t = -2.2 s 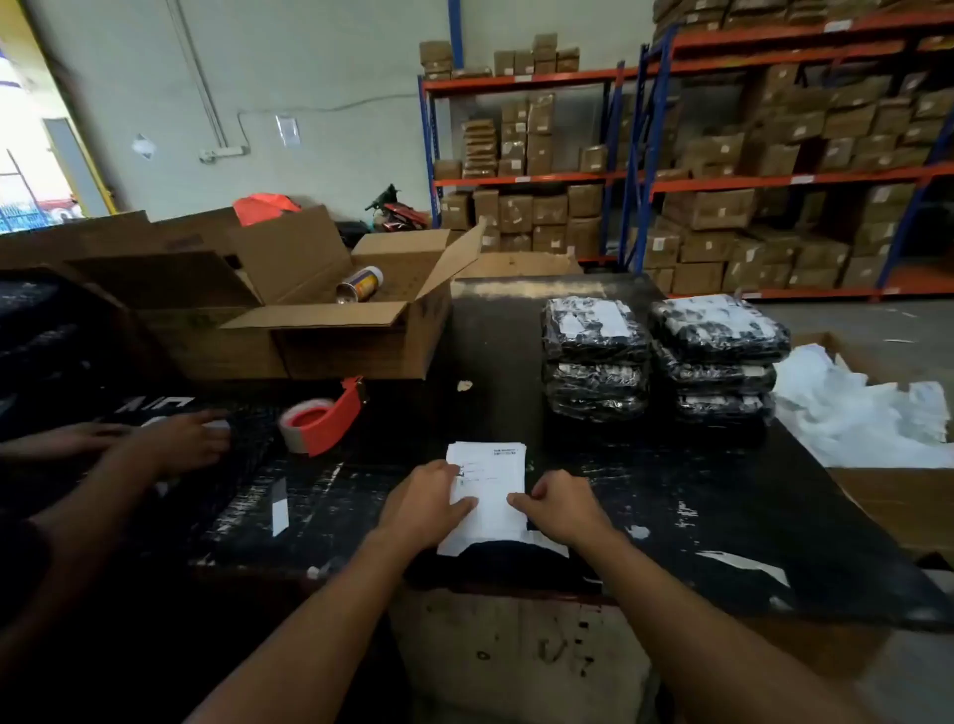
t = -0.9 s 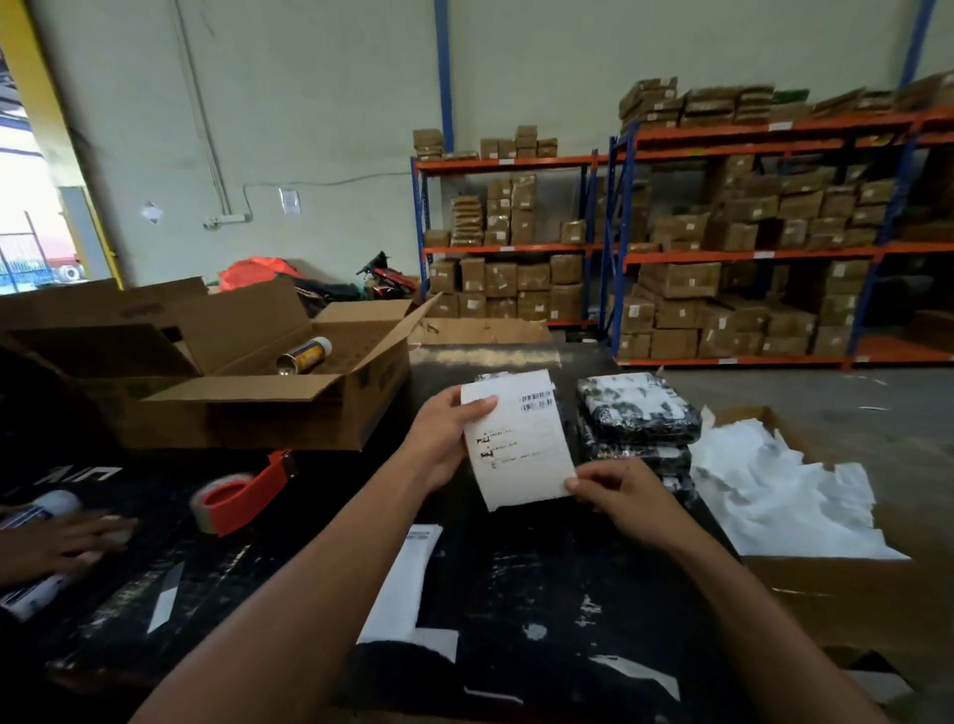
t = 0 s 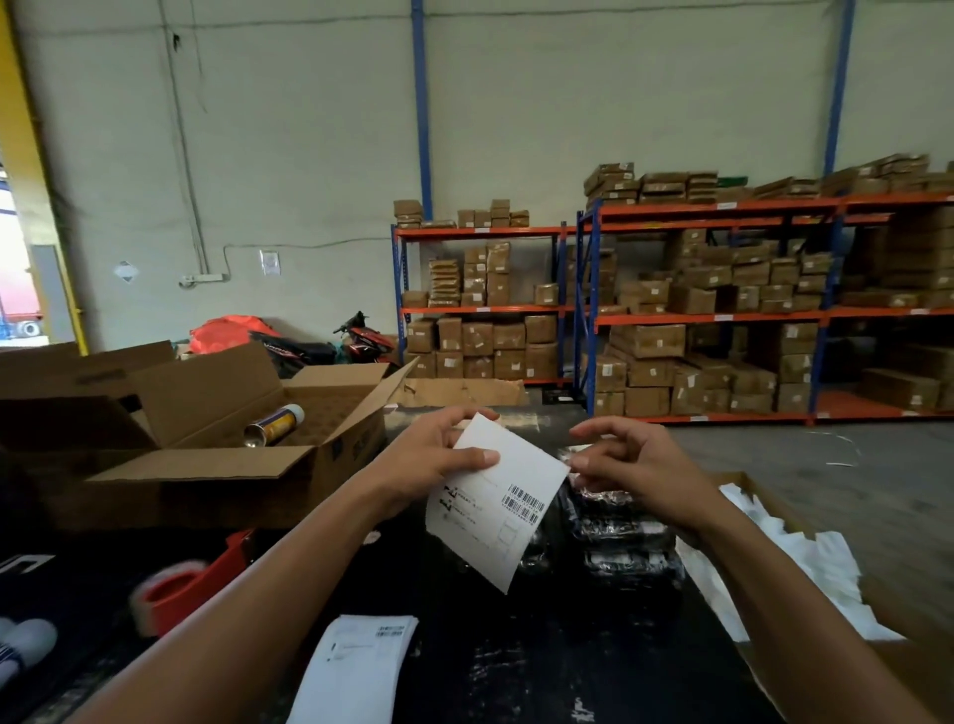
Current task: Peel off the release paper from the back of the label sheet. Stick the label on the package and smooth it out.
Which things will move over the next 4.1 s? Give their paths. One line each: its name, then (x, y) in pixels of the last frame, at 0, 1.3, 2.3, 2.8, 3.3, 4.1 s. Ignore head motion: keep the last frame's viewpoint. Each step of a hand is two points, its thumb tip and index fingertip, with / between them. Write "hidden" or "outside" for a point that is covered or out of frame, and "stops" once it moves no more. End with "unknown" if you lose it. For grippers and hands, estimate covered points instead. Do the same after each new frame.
white shipping label: (493, 500) (533, 546) (521, 535) (460, 466) (384, 474) (318, 538)
white release paper: hidden hidden hidden (521, 476) (532, 478) (402, 563)
left hand: (493, 455)/(498, 419) (511, 453)/(503, 414) (493, 449)/(484, 407) (393, 450)/(374, 421) (305, 465)/(290, 448) (289, 485)/(281, 465)
right hand: (573, 462)/(567, 436) (512, 458)/(537, 439) (503, 452)/(520, 435) (546, 470)/(562, 453) (590, 453)/(609, 439) (408, 541)/(401, 529)

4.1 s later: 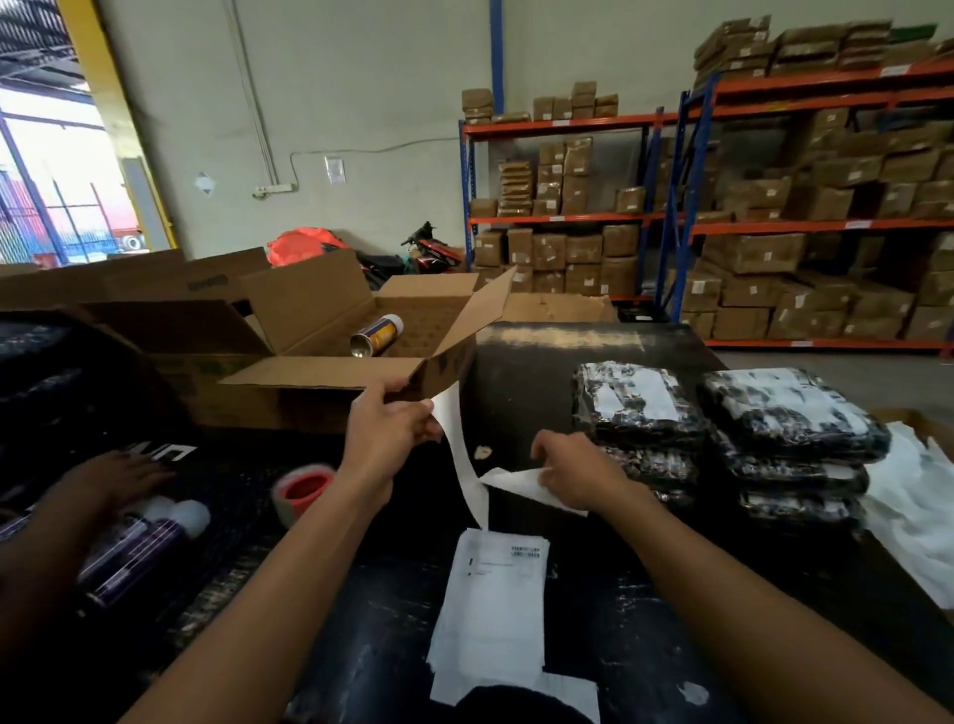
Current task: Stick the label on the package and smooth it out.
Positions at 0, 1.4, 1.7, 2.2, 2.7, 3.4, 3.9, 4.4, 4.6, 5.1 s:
white shipping label: (461, 460) (698, 389) (655, 364) (631, 369) (629, 377) (627, 384) (629, 393) (623, 401) stops
white release paper: (529, 487) (533, 523) stops
left hand: (428, 403)/(415, 380) (669, 369)/(619, 352) (615, 357)/(603, 327) (599, 357)/(579, 313) (595, 371)/(578, 324) (595, 381)/(587, 326) (605, 372)/(605, 326) (626, 394)/(609, 366) (632, 385)/(612, 356) (618, 383)/(606, 360)
right hand: (546, 468)/(535, 454) (737, 353)/(755, 326) (688, 355)/(700, 332) (656, 362)/(672, 346) (654, 366)/(668, 352) (652, 382)/(663, 356) (648, 381)/(652, 362) (633, 380)/(648, 367) (630, 373)/(629, 353) (627, 376)/(640, 360)

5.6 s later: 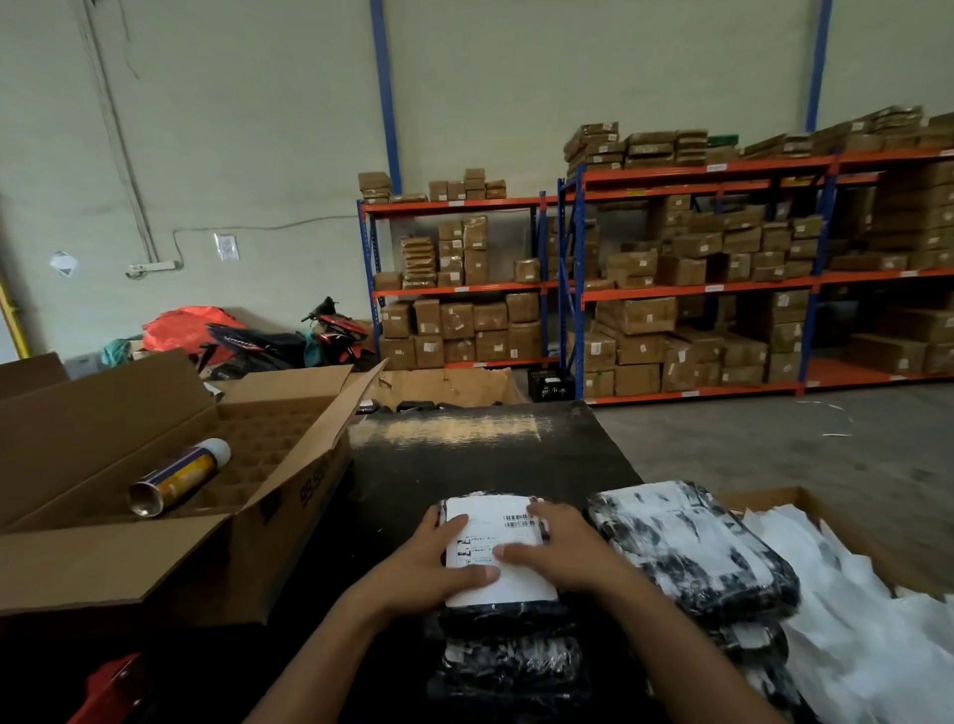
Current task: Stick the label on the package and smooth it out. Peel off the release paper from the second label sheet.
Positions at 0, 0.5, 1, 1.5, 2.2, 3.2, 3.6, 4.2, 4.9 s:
white shipping label: (496, 548) (496, 552) (495, 554) (476, 553) (483, 509) outside outside outside outside
black plastic-wrapped package: (499, 564) (498, 565) (496, 568) (480, 566) (486, 521) outside outside outside outside
left hand: (495, 555)/(464, 503) (482, 593)/(466, 515) (473, 605)/(462, 517) (470, 612)/(446, 511) (470, 562)/(441, 459) outside outside outside outside
right hand: (497, 542)/(524, 501) (512, 581)/(524, 520) (528, 596)/(531, 523) (499, 587)/(528, 519) (500, 546)/(534, 472) outside outside outside outside

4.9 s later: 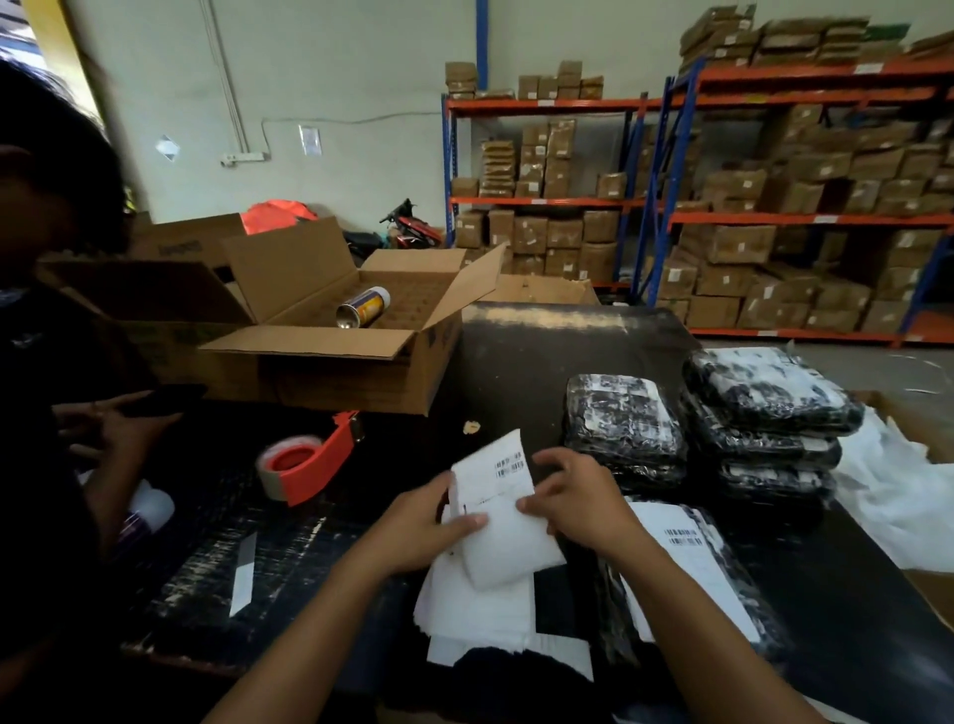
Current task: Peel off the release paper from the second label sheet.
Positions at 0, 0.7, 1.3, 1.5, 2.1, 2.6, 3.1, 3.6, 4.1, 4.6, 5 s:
white shipping label: (502, 509) (583, 398) (625, 394) (633, 397) (664, 419) (679, 421) (723, 455) (733, 482) (724, 460) (688, 432) (522, 355)
white release paper: hidden hidden hidden hidden hidden hidden hidden hidden (749, 386) (716, 407) (685, 390)
left hand: (487, 517)/(482, 475) (575, 346)/(581, 302) (626, 341)/(636, 295) (632, 346)/(635, 304) (731, 343)/(749, 332) (755, 345)/(795, 316) (742, 346)/(757, 320) (749, 365)/(771, 330) (708, 344)/(700, 295) (658, 333)/(642, 292) (468, 329)/(444, 317)
right hand: (517, 503)/(529, 457) (683, 359)/(676, 318) (731, 360)/(728, 317) (734, 365)/(738, 326) (742, 352)/(754, 316) (758, 355)/(796, 324) (760, 348)/(822, 327) (760, 365)/(821, 342) (763, 379)/(801, 337) (743, 367)/(768, 338) (794, 371)/(816, 369)

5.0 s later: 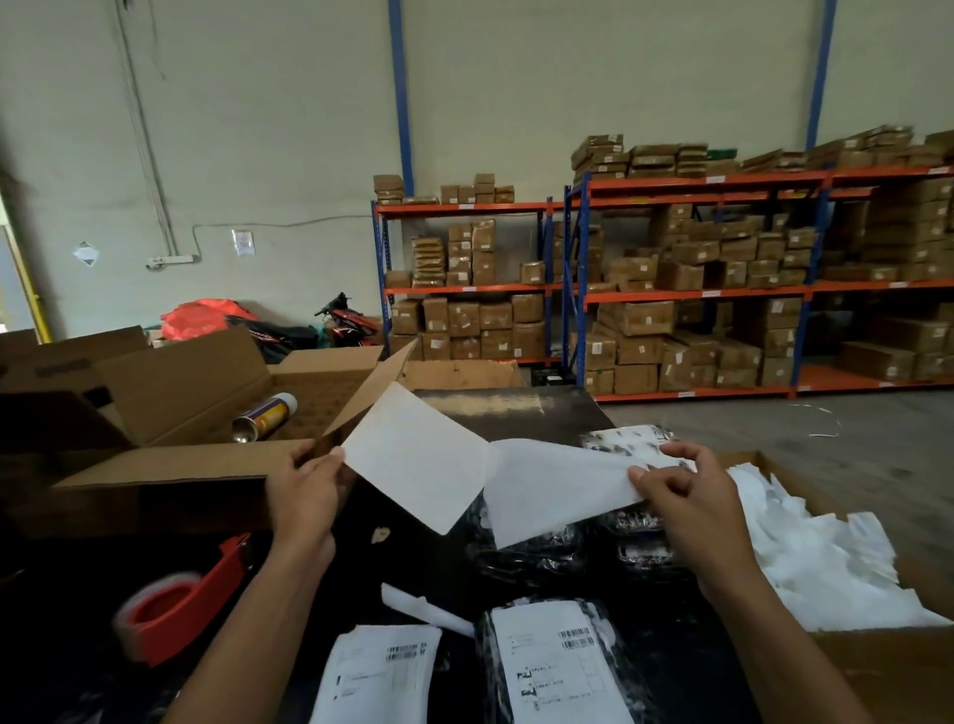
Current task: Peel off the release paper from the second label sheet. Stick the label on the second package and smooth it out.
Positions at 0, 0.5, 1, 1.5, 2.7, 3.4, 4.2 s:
white shipping label: (417, 457) (293, 525) (316, 552) (364, 510) (530, 468) (523, 475) (520, 497)
white release paper: (555, 485) (492, 480) (411, 574) (435, 601) stops
left hand: (341, 445)/(321, 433) (262, 463)/(251, 446) (270, 491)/(261, 473) (324, 446)/(314, 435) (497, 453)/(471, 439) (495, 472)/(498, 474) (485, 486)/(464, 444)
right hand: (631, 463)/(648, 460) (473, 455)/(475, 427) (421, 554)/(416, 541) (384, 471)/(393, 469) (552, 442)/(551, 421) (540, 446)/(542, 419) (542, 492)/(547, 478)

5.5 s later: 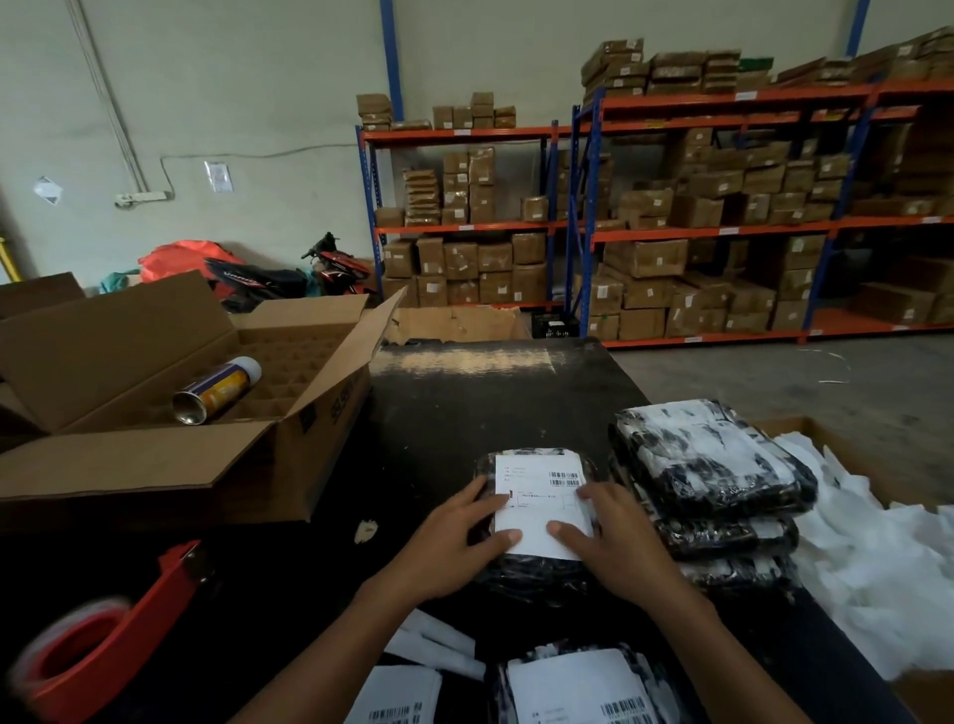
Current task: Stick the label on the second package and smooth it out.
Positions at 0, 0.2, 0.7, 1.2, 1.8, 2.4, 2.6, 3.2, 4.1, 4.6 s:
white shipping label: (541, 505) (540, 505) (541, 508) (541, 509) (542, 506) (540, 506) (541, 505) (540, 504) (558, 473) (556, 475)
black plastic-wrapped package: (541, 519) (541, 519) (541, 519) (541, 519) (541, 519) (541, 519) (539, 518) (545, 520) (569, 502) (566, 507)
left hand: (517, 529)/(508, 483) (515, 525)/(504, 480) (531, 476)/(513, 442) (530, 480)/(506, 445) (510, 492)/(505, 461) (523, 526)/(509, 474) (505, 542)/(507, 487) (530, 555)/(504, 485) (554, 499)/(517, 459) (544, 492)/(512, 463)
right hand: (549, 520)/(574, 485) (559, 521)/(576, 479) (551, 472)/(549, 440) (543, 474)/(548, 450) (551, 480)/(555, 457) (544, 506)/(561, 470) (562, 520)/(566, 480) (569, 524)/(577, 481) (592, 476)/(597, 453) (583, 467)/(592, 445)

